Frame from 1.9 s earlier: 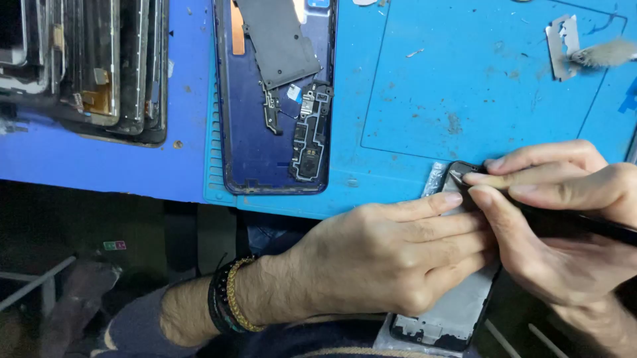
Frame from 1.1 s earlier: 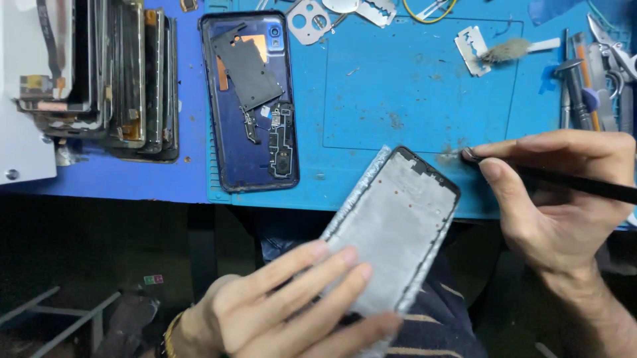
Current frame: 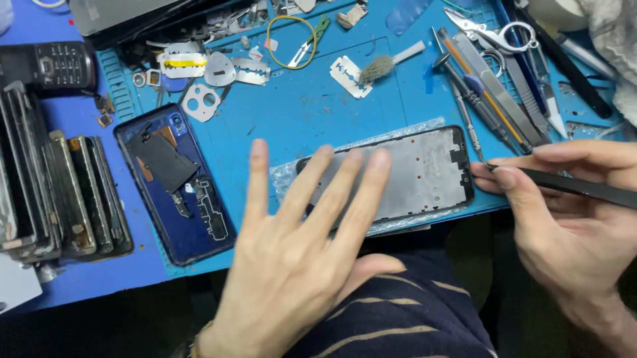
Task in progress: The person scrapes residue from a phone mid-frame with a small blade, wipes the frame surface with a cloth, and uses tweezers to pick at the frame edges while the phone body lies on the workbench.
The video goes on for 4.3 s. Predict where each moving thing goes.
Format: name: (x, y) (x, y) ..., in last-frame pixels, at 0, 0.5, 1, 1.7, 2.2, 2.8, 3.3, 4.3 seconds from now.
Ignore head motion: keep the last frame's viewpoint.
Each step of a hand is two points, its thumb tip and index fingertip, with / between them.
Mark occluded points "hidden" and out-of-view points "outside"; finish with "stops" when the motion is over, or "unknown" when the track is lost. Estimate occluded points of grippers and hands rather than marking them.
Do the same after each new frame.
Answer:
grey phone mid-frame with black rim: (384, 179) (381, 182) (370, 202) (347, 208) stops
clear bubble wrap sleeve: (372, 180) (377, 176) (370, 195) (348, 205) (344, 201) (349, 204) stops
black curved tweezers: (575, 186) (593, 184) (551, 170) (514, 196) (503, 201) (504, 200) (521, 183) (509, 210)
left hand: (398, 262)/(376, 154) (428, 229)/(382, 135) (398, 247)/(393, 146) (383, 232)/(393, 195) (383, 234)/(392, 197) (382, 236)/(392, 201) (384, 239)/(393, 201) (382, 234)/(392, 199)
right hand: (510, 163)/(548, 142) (540, 163)/(577, 133) (497, 151)/(538, 136) (464, 184)/(485, 182) (462, 194)/(483, 181) (473, 199)/(497, 182) (505, 183)/(520, 179) (475, 199)/(487, 200)

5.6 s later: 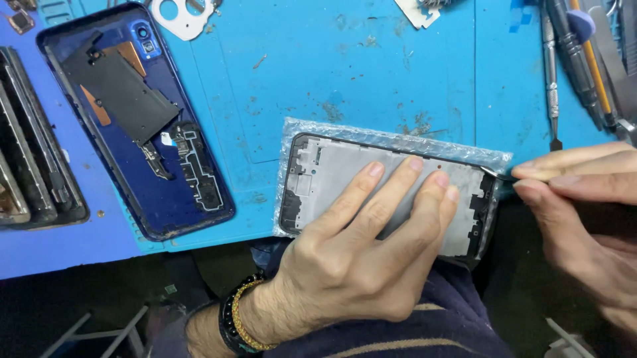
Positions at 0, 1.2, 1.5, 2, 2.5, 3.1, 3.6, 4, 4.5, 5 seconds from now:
black curved tweezers: (577, 194) (618, 141) (588, 201) (568, 208) (552, 240) (542, 243) (545, 245) (558, 238) (572, 204) (555, 201)
left hand: (433, 232)/(450, 188) (436, 233)/(441, 197) (434, 233)/(447, 194) (431, 218)/(447, 183) (434, 222)/(444, 188) (429, 226)/(440, 185) (428, 226)/(436, 185) (426, 228)/(434, 190) stops
right hand: (529, 186)/(561, 193) (575, 163)/(580, 157) (530, 179)/(576, 179) (527, 189)/(550, 190) (527, 202)/(551, 198) (514, 217)/(497, 183) (510, 212)/(489, 179) (518, 215)/(499, 185) (515, 194)/(517, 178) (501, 190)/(547, 184)

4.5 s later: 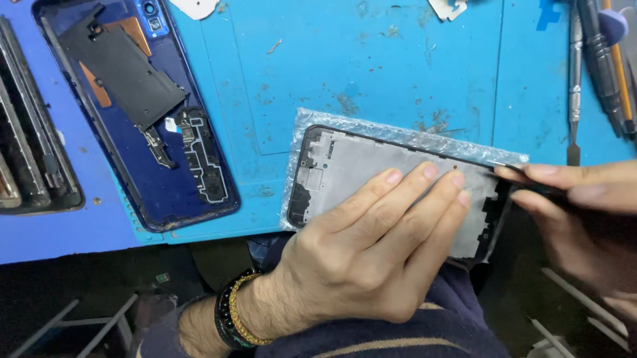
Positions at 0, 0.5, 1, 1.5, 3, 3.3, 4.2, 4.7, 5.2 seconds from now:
grey phone mid-frame with black rim: (397, 194) (396, 192) (398, 192) (399, 189) (416, 203) (417, 206) (402, 193) (398, 188) (398, 188)
clear bubble wrap sleeve: (400, 188) (399, 186) (401, 186) (401, 184) (420, 198) (420, 203) (404, 188) (398, 182) (398, 183)
black curved tweezers: (577, 207) (564, 202) (557, 198) (568, 197) (533, 87) (522, 93) stops
silver-handled scraper blade: (575, 72) (575, 72) (575, 72) (575, 72) (575, 72) (575, 72) (587, 168) (593, 221) (580, 279)
left hand: (441, 226)/(458, 185) (441, 226)/(455, 184) (441, 227)/(455, 183) (442, 222)/(458, 182) (448, 259)/(481, 226) (456, 249)/(491, 223) (454, 233)/(473, 202) (449, 226)/(459, 203) (434, 228)/(455, 197)
right hand: (523, 194)/(526, 178) (512, 188)/(562, 184) (506, 187)/(555, 183) (515, 183)/(558, 185) (560, 128)/(609, 79) outside unknown

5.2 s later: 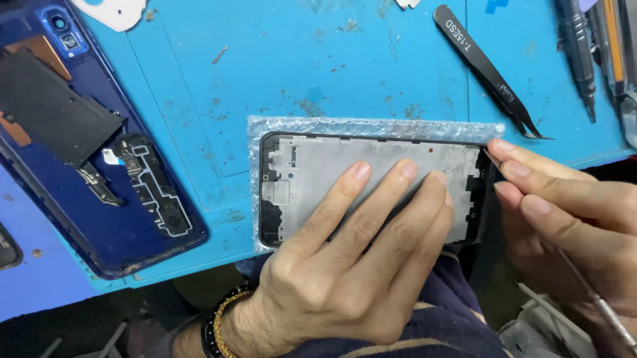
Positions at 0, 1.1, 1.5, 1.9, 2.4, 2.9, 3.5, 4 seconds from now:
silver-handled scraper blade: (567, 259) (561, 254) (574, 242) (574, 242) (574, 243) (580, 242) (579, 245) (574, 249)
left hand: (417, 232)/(435, 195) (414, 232)/(434, 197) (412, 237)/(430, 198) (414, 236)/(428, 201) (412, 237)/(425, 202) (413, 235)/(429, 200) (415, 230)/(423, 203) (415, 230)/(423, 200)
right hand: (516, 186)/(538, 192) (532, 196)/(520, 163) (536, 189)/(522, 165) (540, 187)/(525, 165) (533, 185)/(535, 189) (548, 180)/(540, 174) (525, 181)/(540, 185) (536, 195)/(529, 181)

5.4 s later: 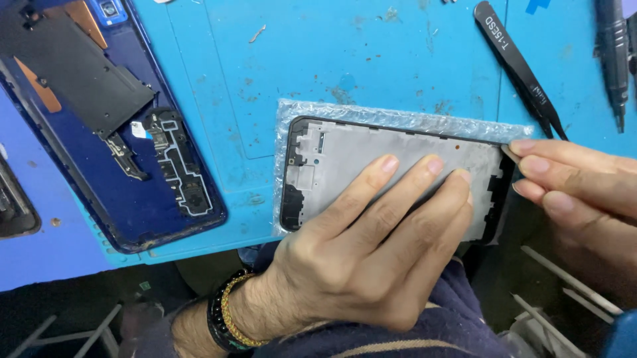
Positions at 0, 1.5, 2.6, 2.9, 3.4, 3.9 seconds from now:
silver-handled scraper blade: (567, 214) (547, 197) (543, 179) (573, 171) (545, 179) (537, 190)
left hand: (438, 224)/(453, 195) (438, 231)/(447, 202) (435, 231)/(445, 205) (436, 229)/(444, 206) (438, 226)/(445, 202) (436, 228)/(454, 198)
right hand: (564, 190)/(544, 169) (562, 186)/(540, 163) (559, 172)/(539, 158) (589, 166)/(564, 156) (559, 177)/(537, 161) (538, 182)/(554, 176)

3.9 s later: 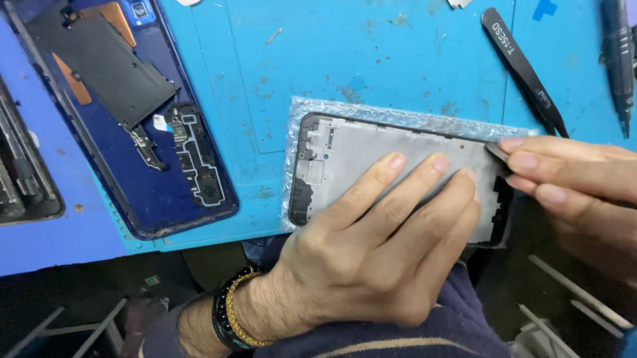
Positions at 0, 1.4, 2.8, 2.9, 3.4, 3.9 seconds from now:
silver-handled scraper blade: (542, 194) (547, 191) (553, 185) (553, 185) (552, 186) (543, 191)
right hand: (544, 187)/(560, 180) (575, 198)/(558, 178) unknown

